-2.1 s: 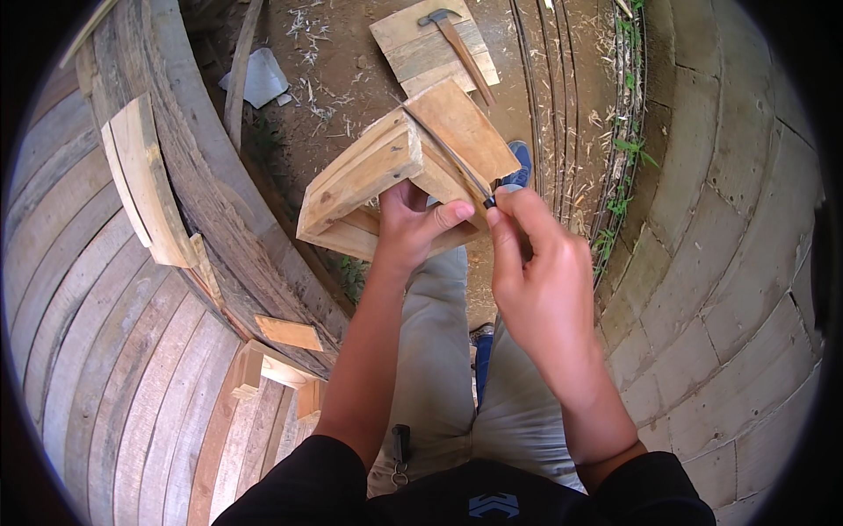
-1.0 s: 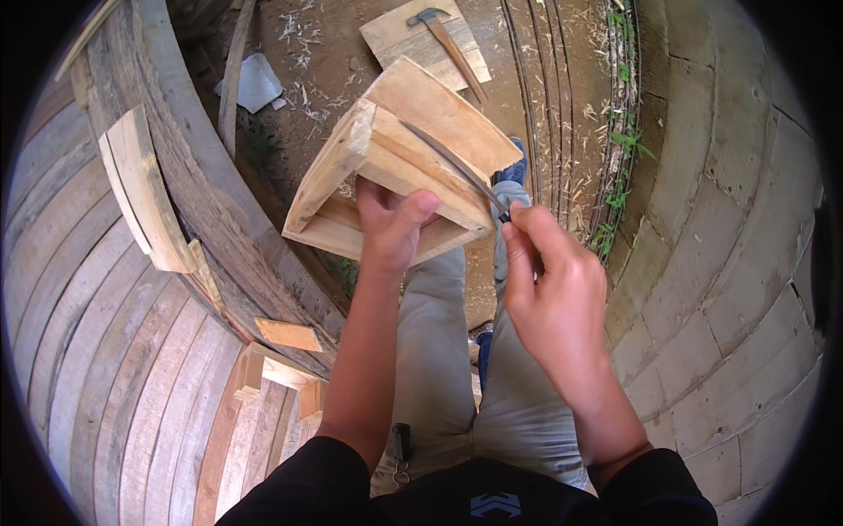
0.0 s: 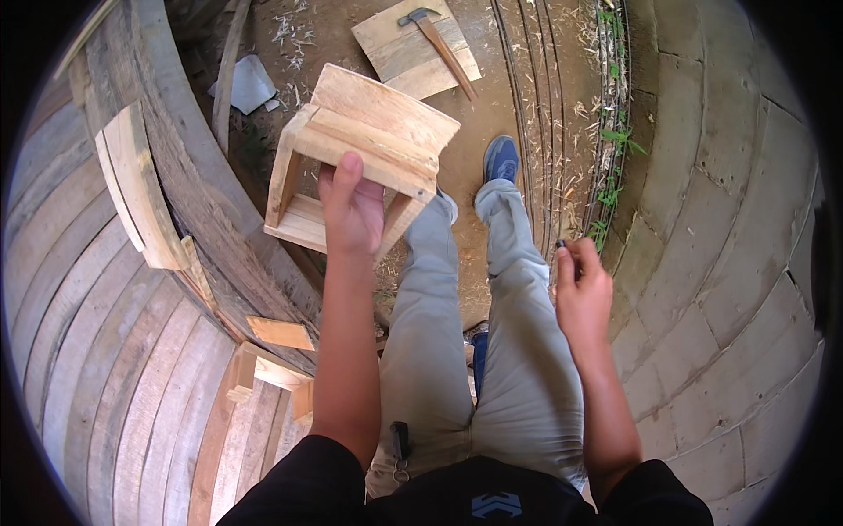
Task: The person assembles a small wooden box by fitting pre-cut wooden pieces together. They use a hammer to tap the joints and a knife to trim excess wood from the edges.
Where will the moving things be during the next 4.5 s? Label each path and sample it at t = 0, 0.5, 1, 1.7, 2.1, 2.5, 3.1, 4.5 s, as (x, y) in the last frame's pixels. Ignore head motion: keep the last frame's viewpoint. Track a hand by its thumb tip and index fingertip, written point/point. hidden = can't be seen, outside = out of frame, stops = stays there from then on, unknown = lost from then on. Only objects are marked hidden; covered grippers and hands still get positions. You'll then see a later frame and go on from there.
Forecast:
small wooden box: (361, 151) (362, 156) (363, 154) (359, 158) (347, 170) (341, 179) (344, 187) (353, 188)
knife with wooden handle: (561, 246) (501, 207) (507, 201) (492, 193) (480, 191) (486, 182) (475, 196) (474, 197)
left hand: (349, 153)/(350, 123) (331, 147)/(349, 113) (324, 148)/(347, 112) (339, 145)/(354, 114) (313, 160)/(333, 127) (296, 175)/(321, 139) (314, 179)/(331, 146) (338, 177)/(338, 145)
right hand: (561, 250)/(563, 248) (523, 235)/(529, 234) (529, 232)/(535, 230) (516, 222)/(526, 224) (509, 217)/(519, 222) (510, 202)/(518, 202) (503, 215)/(514, 217) (502, 215)/(509, 216)

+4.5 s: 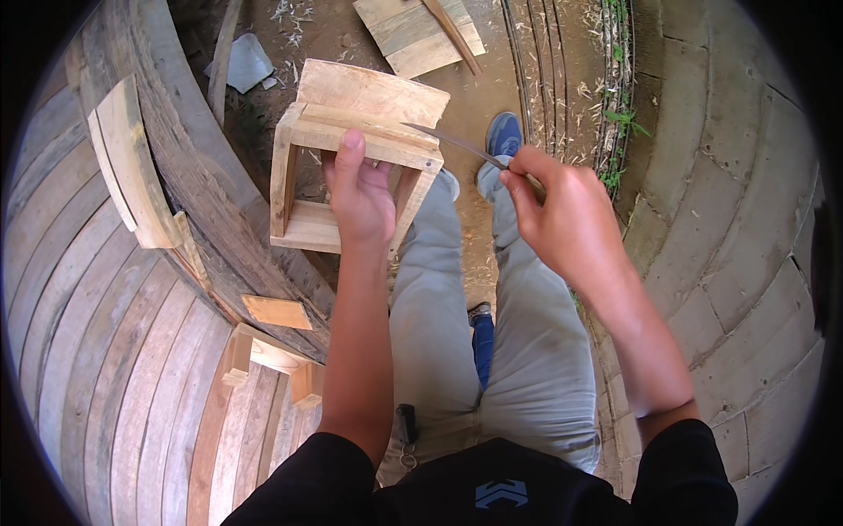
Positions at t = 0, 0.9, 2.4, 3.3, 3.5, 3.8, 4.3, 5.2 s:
small wooden box: (357, 149) (337, 158) (340, 155) (343, 167) (327, 169) (335, 174) (358, 173) (389, 182)
knife with wooden handle: (486, 156) (484, 145) (491, 159) (503, 138) (488, 147) (462, 167) (536, 120) (493, 165)
left hand: (341, 135)/(341, 106) (268, 168)/(298, 125) (307, 155)/(318, 116) (274, 193)/(301, 134) (281, 189)/(296, 138) (315, 180)/(317, 142) (335, 158)/(349, 133) (462, 188)/(440, 146)
right hand: (516, 176)/(523, 177) (512, 161)/(527, 166) (522, 185)/(532, 189) (529, 152)/(541, 154) (518, 164)/(528, 166) (499, 188)/(508, 188) (558, 141)/(561, 151) (520, 201)/(520, 177)

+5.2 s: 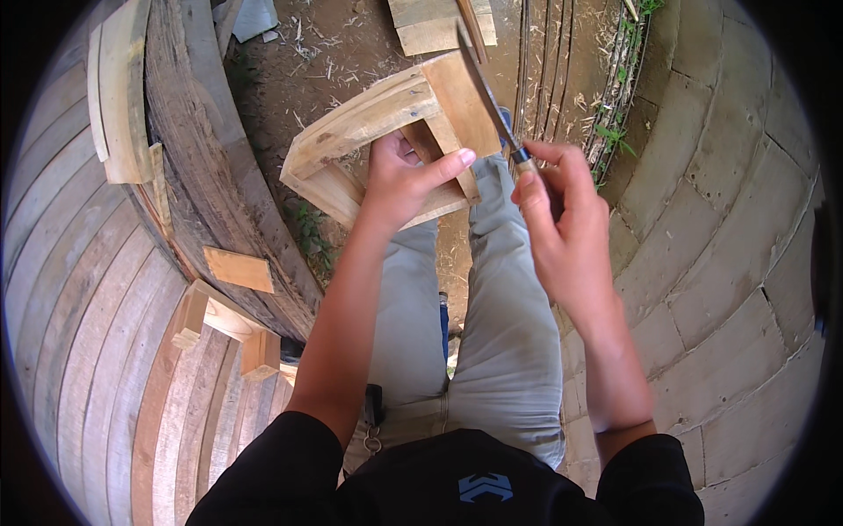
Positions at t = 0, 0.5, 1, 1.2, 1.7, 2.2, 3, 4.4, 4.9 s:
small wooden box: (393, 138) (390, 134) (392, 121) (396, 120) (409, 132) (422, 161) (411, 159) (403, 146) (397, 156)
knife with wooden handle: (508, 137) (489, 137) (486, 130) (485, 134) (511, 138) (514, 152) (484, 162) stops
left hand: (469, 156)/(450, 113) (478, 160)/(455, 109) (478, 155)/(453, 102) (481, 157)/(459, 107) (506, 171)/(478, 144) (503, 201)/(476, 163) (488, 195)/(456, 147) (482, 191)/(455, 125) (486, 200)/(466, 153)
right hand: (530, 176)/(531, 155) (514, 179)/(515, 155) (511, 174)/(513, 144) (506, 183)/(508, 151) (539, 179)/(538, 165) (550, 174)/(554, 194) (502, 213)/(511, 213) (499, 215)/(501, 174) (505, 230)/(510, 186)

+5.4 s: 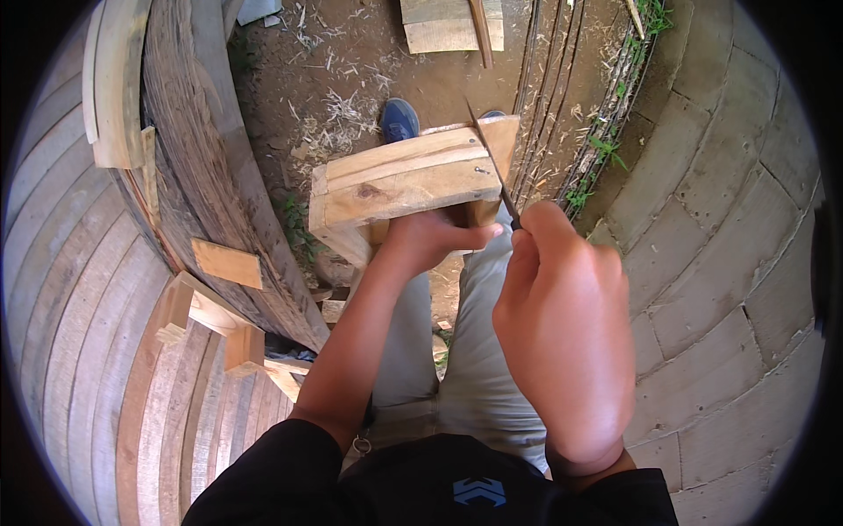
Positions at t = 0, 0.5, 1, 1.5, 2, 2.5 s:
knife with wooden handle: (504, 196) (508, 208) (498, 219) (476, 194) (460, 194) (566, 114)
left hand: (497, 235)/(467, 189) (489, 247)/(464, 193) (480, 249)/(451, 184) (471, 238)/(440, 163) (454, 219)/(429, 158) (452, 200)/(426, 136)
right hand: (530, 246)/(534, 259) (544, 250)/(549, 256) (525, 253)/(525, 251) (502, 243)/(502, 225) (484, 237)/(486, 210) (498, 159)/(537, 168)

